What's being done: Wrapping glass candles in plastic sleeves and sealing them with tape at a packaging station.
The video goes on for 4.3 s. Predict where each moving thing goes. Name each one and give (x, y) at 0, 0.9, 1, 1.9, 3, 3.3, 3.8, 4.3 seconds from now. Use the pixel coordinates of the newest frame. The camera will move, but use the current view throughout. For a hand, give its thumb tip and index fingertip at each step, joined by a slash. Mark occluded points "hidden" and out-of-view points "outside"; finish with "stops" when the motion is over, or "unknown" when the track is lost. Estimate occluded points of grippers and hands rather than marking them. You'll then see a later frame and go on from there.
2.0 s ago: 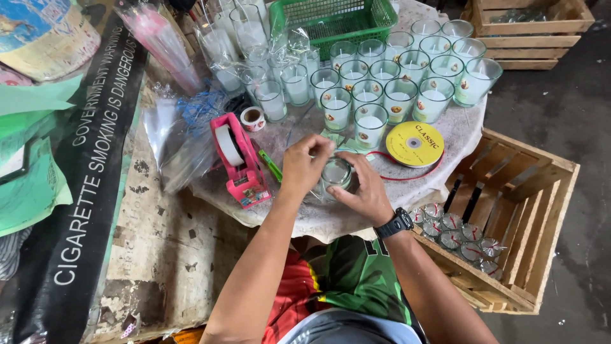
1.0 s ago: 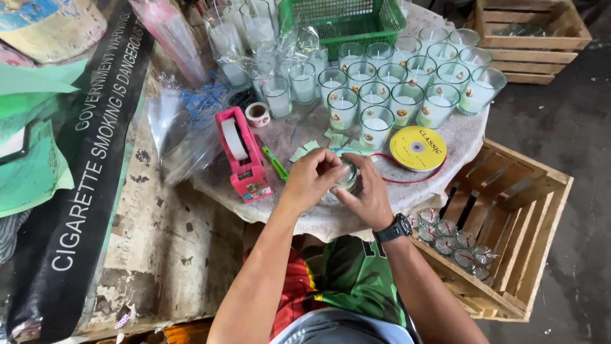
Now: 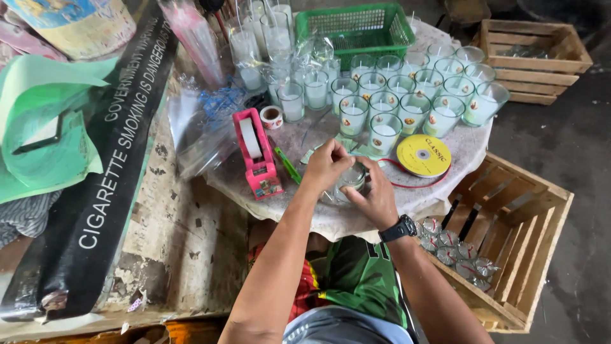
left hand: (355, 161)/(346, 159) (351, 149)/(349, 154) (351, 151)/(351, 154) (258, 173)/(258, 164) (263, 191)/(263, 194) (249, 198)/(245, 200) (305, 194)/(308, 195) (334, 178)/(339, 179)
right hand: (340, 188)/(356, 158) (341, 192)/(358, 166) (342, 191)/(352, 160) (339, 190)/(347, 159) (267, 227)/(263, 203) (268, 227)/(261, 204) (349, 187)/(348, 164) (338, 189)/(350, 157)

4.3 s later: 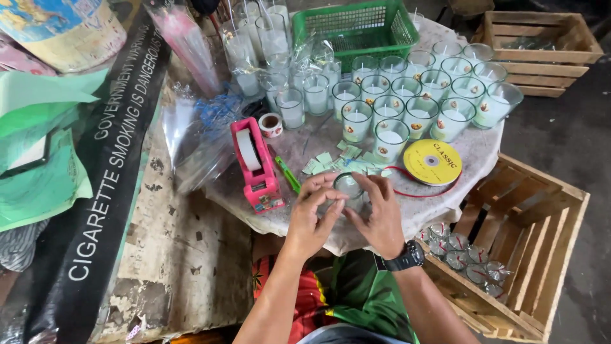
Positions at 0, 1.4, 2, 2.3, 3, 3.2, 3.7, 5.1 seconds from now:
left hand: (341, 198)/(346, 198) (359, 192)/(352, 190) (352, 169)/(346, 170) (350, 164)/(345, 168) (346, 165)/(344, 171) (347, 167)/(344, 173) (320, 167)/(324, 170) (323, 183)/(308, 158)
right hand: (345, 206)/(356, 172) (356, 204)/(354, 185) (351, 207)/(351, 191) (349, 206)/(352, 191) (348, 207)/(350, 184) (348, 207)/(343, 188) (348, 213)/(339, 173) (345, 210)/(348, 173)

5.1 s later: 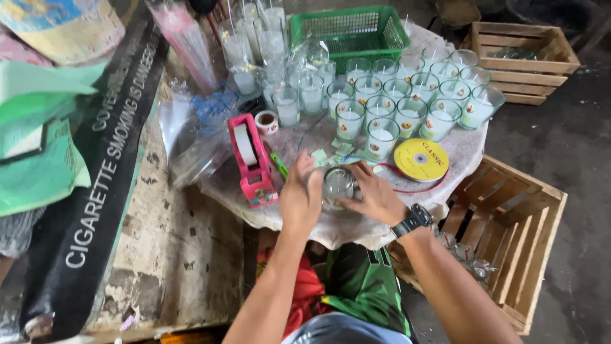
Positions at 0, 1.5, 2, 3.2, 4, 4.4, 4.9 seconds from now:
glass candle in clear plastic sleeve: (339, 186) (381, 190) (369, 185) (317, 107) (310, 115) stops
glass candle with picture label: (340, 97) (340, 97) (340, 97) (340, 97) (368, 154) (351, 186) (350, 182)
left hand: (318, 173)/(304, 150) (343, 194)/(319, 155) (311, 150)/(313, 143) (339, 84)/(342, 77) (347, 142)/(352, 126) (207, 106)/(202, 115) (200, 123)/(201, 132)
right hand: (338, 202)/(341, 166) (394, 193)/(389, 174) (378, 186)/(381, 170) (331, 181)/(324, 180) (348, 185)/(388, 141) (328, 196)/(356, 156) (331, 192)/(353, 156)

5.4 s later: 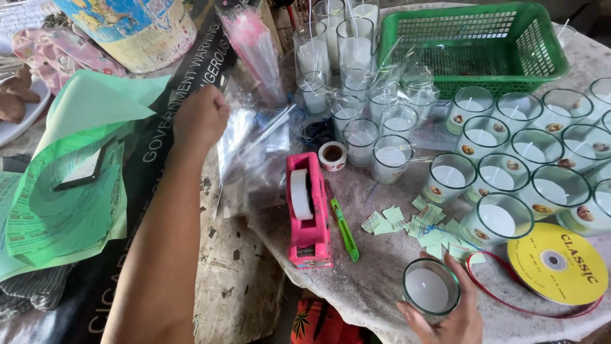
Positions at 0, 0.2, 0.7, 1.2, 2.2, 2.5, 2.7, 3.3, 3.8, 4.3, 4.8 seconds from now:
glass candle with picture label: (430, 289) (429, 285) (431, 297) (431, 297) outside outside outside outside outside outside outside
clear plastic sheet: (253, 143) (248, 146) (316, 167) outside outside outside outside outside outside outside outside
left hand: (225, 106)/(221, 108) (219, 84)/(206, 99) (300, 143)/(292, 151) outside (317, 326)/(335, 294) (311, 304)/(324, 271) (309, 293)/(315, 257) outside outside outside (297, 256)/(294, 253)
right hand: (399, 302)/(451, 258) (400, 302)/(450, 257) outside/(529, 306) outside outside/(433, 305) outside/(436, 342) outside outside outside outside outside

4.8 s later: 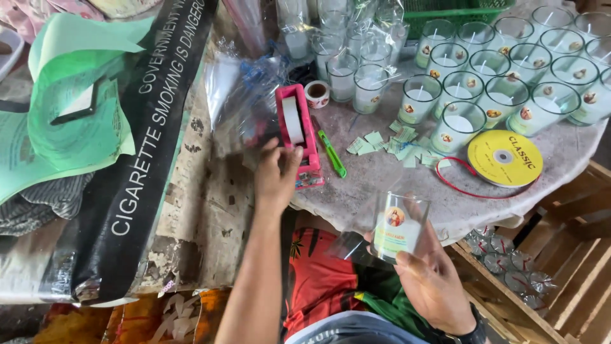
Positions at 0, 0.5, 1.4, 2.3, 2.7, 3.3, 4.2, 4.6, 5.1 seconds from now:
glass candle with picture label: (398, 227) (402, 231) (385, 239) (400, 270) (401, 265) (437, 269) (446, 259) (429, 253) (429, 254)
clear plastic sheet: (377, 222) (381, 224) (365, 240) (396, 260) (396, 257) (400, 235) (425, 218) (432, 214) (430, 220)
left hand: (298, 148)/(293, 159) (294, 171)/(297, 174) (338, 212)/(348, 218) (401, 271)/(427, 242) (433, 325)/(444, 237) (344, 246)/(377, 272) (366, 176)/(360, 176) (383, 173)/(374, 176) (396, 176)/(381, 173)
right hand: (399, 255)/(406, 197) (402, 256)/(411, 201) (395, 269)/(387, 210) (405, 300)/(382, 233) (390, 301)/(399, 220) (464, 317)/(441, 218) (472, 247)/(430, 221) (474, 241)/(409, 213) (481, 251)/(410, 227)

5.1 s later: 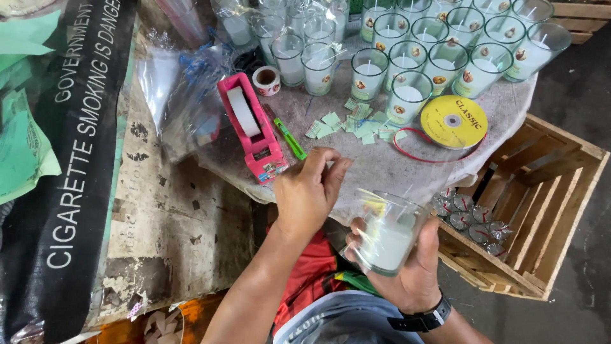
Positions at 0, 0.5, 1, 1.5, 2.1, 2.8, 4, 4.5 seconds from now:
glass candle with picture label: (390, 235) (373, 228) (364, 224) (381, 216) (378, 204) (383, 206) (334, 194) (361, 213)
clear plastic sheet: (387, 201) (387, 190) (376, 185) (387, 178) (381, 164) (390, 169) (338, 164) (363, 168)
left hand: (348, 161)/(333, 160) (359, 164)/(343, 156) (357, 160)/(345, 151) (330, 169)/(338, 171) (366, 212)/(358, 212) (253, 147)/(248, 144) (254, 179)/(250, 178) (348, 251)/(319, 257)
right hand: (436, 223)/(368, 211) (426, 220)/(353, 203) (391, 217)/(368, 189) (385, 221)/(365, 184) (405, 201)/(375, 186) (374, 228)/(364, 185) (335, 191)/(317, 173) (355, 230)/(353, 172)

